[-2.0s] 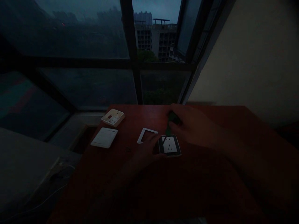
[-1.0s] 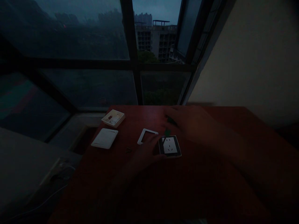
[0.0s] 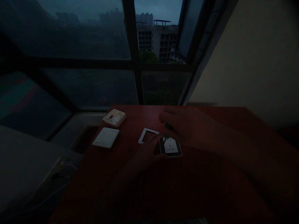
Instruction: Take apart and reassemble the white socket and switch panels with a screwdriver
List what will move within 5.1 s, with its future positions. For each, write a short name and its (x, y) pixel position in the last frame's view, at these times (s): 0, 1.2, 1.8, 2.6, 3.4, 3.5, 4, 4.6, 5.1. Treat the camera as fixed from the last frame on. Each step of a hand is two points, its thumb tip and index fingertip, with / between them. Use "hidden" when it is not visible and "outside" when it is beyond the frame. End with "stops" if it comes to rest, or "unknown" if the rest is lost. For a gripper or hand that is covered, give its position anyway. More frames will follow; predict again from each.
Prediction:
right hand: (165, 129)/(164, 126) (170, 125)/(166, 119) (174, 128)/(165, 120) (170, 125)/(169, 119) (171, 123)/(170, 116) (172, 124)/(169, 117) (170, 131)/(163, 126) (167, 124)/(168, 121) (167, 129)/(166, 124)

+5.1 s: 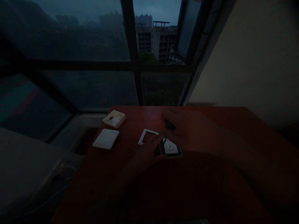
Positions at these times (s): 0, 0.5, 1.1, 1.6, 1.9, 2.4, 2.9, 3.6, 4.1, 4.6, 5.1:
green-handled screwdriver: (168, 130) (168, 131) (168, 132) (168, 132) (170, 131) (182, 124) (180, 128) (181, 129) (179, 130) (181, 131) (180, 133)
white socket cover frame: (149, 138) (149, 138) (149, 138) (149, 138) (149, 138) (149, 138) (152, 137) (165, 137) (177, 141) (175, 142) (176, 140)
left hand: (165, 158)/(165, 138) (165, 158)/(165, 139) (165, 158)/(165, 138) (165, 158)/(164, 137) (165, 158)/(165, 138) (158, 151)/(157, 135) (146, 147)/(150, 145) (161, 151)/(163, 150) (165, 152)/(167, 143) (163, 162)/(161, 135) (163, 159)/(164, 135)
right hand: (167, 130)/(166, 125) (168, 129)/(165, 125) (169, 131)/(164, 124) (172, 133)/(167, 126) (165, 128)/(173, 123) (187, 115)/(190, 116) (180, 131)/(178, 132) (178, 133)/(179, 133) (177, 135)/(178, 135) (177, 135)/(176, 136) (176, 137)/(177, 140)

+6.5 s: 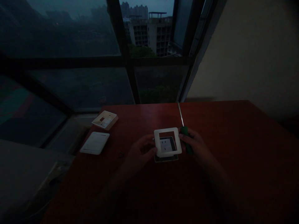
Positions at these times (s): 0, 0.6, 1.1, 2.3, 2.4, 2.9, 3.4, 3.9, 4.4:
green-handled screwdriver: (184, 129) (178, 132) (176, 135) (174, 136) (174, 136) (174, 137) (179, 130) (186, 134) (197, 141)
white socket unit: (166, 147) (166, 147) (166, 147) (165, 148) (165, 148) (165, 148) (167, 147) (166, 145) (198, 130)
white socket cover frame: (168, 142) (166, 144) (166, 148) (165, 148) (165, 148) (165, 148) (167, 147) (166, 145) (198, 130)
left hand: (158, 148)/(157, 137) (156, 147)/(154, 134) (156, 151)/(154, 139) (159, 153)/(154, 135) (160, 155)/(155, 135) (160, 153)/(158, 136) (169, 162)/(170, 140) (169, 159)/(167, 134) (199, 138)/(198, 122)
right hand: (179, 135)/(177, 134) (174, 136)/(175, 140) (172, 140)/(174, 141) (171, 147)/(170, 136) (172, 149)/(170, 134) (172, 149)/(169, 136) (178, 133)/(176, 134) (184, 137)/(183, 135) (195, 147)/(194, 139)

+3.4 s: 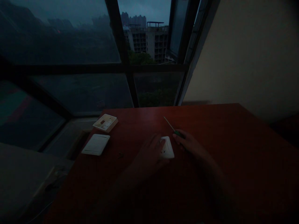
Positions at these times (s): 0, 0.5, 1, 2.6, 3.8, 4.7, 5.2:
green-handled screwdriver: (176, 132) (182, 135) (192, 142) (173, 140) (173, 143) (177, 141) (176, 141)
white socket unit: (164, 147) (164, 146) (194, 132) (196, 132) stops
white socket cover frame: (164, 147) (164, 146) (194, 132) (197, 131) stops
open white mounting box: (105, 123) (105, 123) (105, 123) (109, 122) (162, 151) stops
left hand: (167, 162)/(167, 141) (167, 160)/(164, 136) (195, 139)/(193, 124) (115, 125)/(106, 117) (158, 167)/(159, 142) (135, 148)/(131, 131) (108, 144)/(99, 132)
right hand: (174, 135)/(173, 135) (180, 138)/(179, 136) (190, 147)/(190, 140) (172, 145)/(171, 140) (172, 148)/(171, 146) (174, 145)/(174, 144) (174, 145)/(174, 144)

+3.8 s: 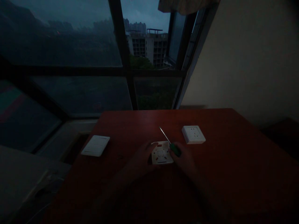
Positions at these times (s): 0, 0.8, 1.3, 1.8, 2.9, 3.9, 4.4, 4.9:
green-handled screwdriver: (171, 146) (175, 143) (175, 143) (175, 143) (173, 191) stops
white switch cover frame: (96, 146) (96, 146) (100, 145) hidden (143, 160) (147, 161) (139, 141) (143, 141)
left hand: (157, 169)/(158, 144) (134, 150)/(131, 133) (107, 146)/(98, 133) unknown
right hand: (171, 150)/(170, 149) (173, 147)/(173, 146) (173, 147)/(172, 146) (173, 147)/(173, 146) (178, 204)/(173, 189) (177, 204)/(173, 189) (176, 200)/(172, 188) (177, 202)/(174, 188)

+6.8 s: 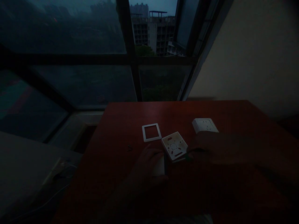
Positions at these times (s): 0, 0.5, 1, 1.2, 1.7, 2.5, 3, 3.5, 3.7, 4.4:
green-handled screwdriver: (190, 168) (193, 170) (191, 178) (191, 178) (187, 174) (184, 162) (184, 173) (189, 171) (199, 158) (189, 139)
dark switch base: (158, 167) (158, 167) (155, 166) (155, 166) (156, 166) (159, 161) (156, 162) stops
white switch rocker: (161, 166) (161, 166) (152, 143) (150, 136) (149, 133) stops
white switch rocker: (155, 162) (155, 162) (155, 162) (155, 162) (153, 165) (153, 161) (148, 146) (152, 130) stops
left hand: (165, 180)/(165, 154) (166, 183)/(165, 154) (157, 149)/(155, 132) (152, 141)/(155, 127) (152, 176)/(155, 153) (154, 170)/(155, 149) (153, 151)/(148, 137) (158, 137)/(148, 125) (156, 152)/(151, 135) (151, 170)/(152, 148)

